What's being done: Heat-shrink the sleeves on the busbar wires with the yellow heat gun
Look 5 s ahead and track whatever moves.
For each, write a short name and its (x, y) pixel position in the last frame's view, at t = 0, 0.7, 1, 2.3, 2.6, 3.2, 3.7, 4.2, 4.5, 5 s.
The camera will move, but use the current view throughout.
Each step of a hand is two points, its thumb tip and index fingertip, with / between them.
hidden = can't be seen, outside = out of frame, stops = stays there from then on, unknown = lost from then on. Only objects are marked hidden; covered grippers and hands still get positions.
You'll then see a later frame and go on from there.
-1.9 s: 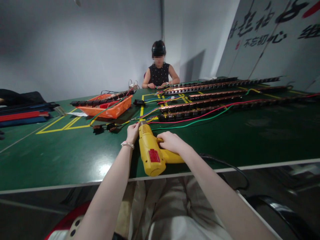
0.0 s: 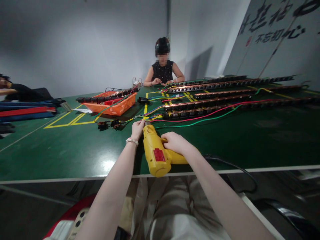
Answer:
yellow heat gun: (157, 151) (171, 148) (184, 145) (157, 153) (156, 153) (181, 145) (184, 146) (157, 153) (157, 153) (176, 146)
right hand: (165, 145)/(164, 145) (178, 142)/(175, 142) (190, 141)/(187, 142) (165, 146)/(163, 147) (165, 147)/(164, 147) (187, 141)/(185, 142) (190, 141)/(187, 142) (166, 146)/(165, 146) (166, 146)/(165, 146) (183, 140)/(183, 142)

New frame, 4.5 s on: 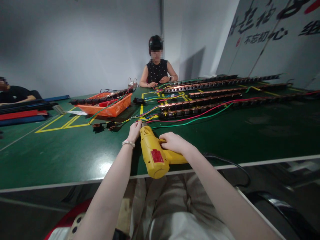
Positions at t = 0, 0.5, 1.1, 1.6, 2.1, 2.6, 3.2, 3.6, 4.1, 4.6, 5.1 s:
yellow heat gun: (154, 153) (172, 145) (176, 143) (174, 144) (169, 139) (164, 142) (146, 151) (147, 151) (163, 145) (168, 138) (161, 147)
left hand: (142, 120)/(143, 127) (145, 121)/(146, 128) (143, 127)/(143, 121) (146, 124)/(144, 127) (141, 121)/(142, 128) (135, 120)/(138, 128) stops
right hand: (163, 145)/(162, 146) (179, 139)/(179, 141) (184, 139)/(180, 140) (180, 140)/(178, 140) (175, 135)/(173, 135) (170, 137)/(168, 138) (155, 144)/(154, 145) (156, 144)/(156, 144) (170, 139)/(170, 140) (173, 134)/(172, 134) (168, 141)/(166, 142)

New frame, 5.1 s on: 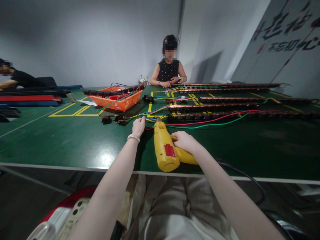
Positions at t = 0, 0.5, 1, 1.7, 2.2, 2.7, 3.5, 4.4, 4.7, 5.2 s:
yellow heat gun: (166, 147) (153, 150) (165, 148) (173, 140) (171, 144) (154, 149) (162, 149) (172, 139) (169, 145) (156, 150)
right hand: (174, 143)/(172, 143) (161, 145)/(161, 145) (173, 144)/(172, 144) (180, 138)/(177, 138) (178, 141)/(175, 141) (162, 144)/(162, 144) (170, 144)/(170, 145) (180, 136)/(177, 136) (176, 141)/(175, 142) (164, 144)/(164, 146)

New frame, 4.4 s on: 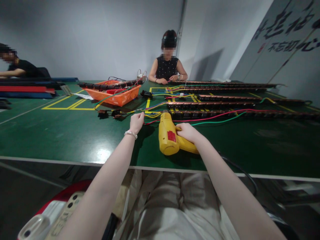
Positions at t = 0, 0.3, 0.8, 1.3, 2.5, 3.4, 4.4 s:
yellow heat gun: (169, 135) (166, 141) (153, 146) (155, 147) (168, 135) (152, 146) (171, 136)
right hand: (177, 132)/(174, 132) (173, 137)/(172, 138) (161, 140)/(161, 142) (164, 141)/(164, 142) (175, 134)/(173, 134) (161, 141)/(157, 140) (176, 135)/(173, 134)

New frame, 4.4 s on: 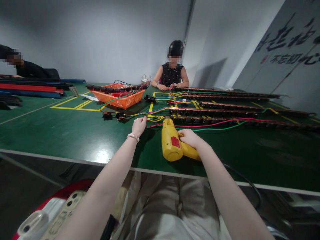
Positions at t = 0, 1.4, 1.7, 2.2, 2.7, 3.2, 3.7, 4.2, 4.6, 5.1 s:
yellow heat gun: (172, 141) (156, 150) (159, 149) (172, 140) (172, 140) (163, 149) (158, 151) (167, 147) (174, 141) (173, 144)
right hand: (178, 140)/(174, 139) (163, 144)/(161, 144) (166, 144)/(164, 144) (179, 138)/(175, 138) (179, 138)/(175, 137) (169, 145)/(165, 143) (165, 145)/(164, 146) (173, 143)/(171, 144) (181, 139)/(176, 139) (180, 141)/(177, 142)

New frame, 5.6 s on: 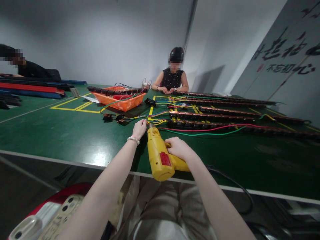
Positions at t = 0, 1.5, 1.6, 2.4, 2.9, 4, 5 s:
yellow heat gun: (161, 155) (173, 144) (173, 144) (158, 155) (156, 155) (171, 147) (158, 154)
right hand: (168, 150)/(166, 150) (181, 143)/(176, 142) (181, 142)/(176, 142) (166, 150)/(165, 150) (164, 149)/(164, 150) (177, 144)/(174, 144) (166, 149)/(165, 149)

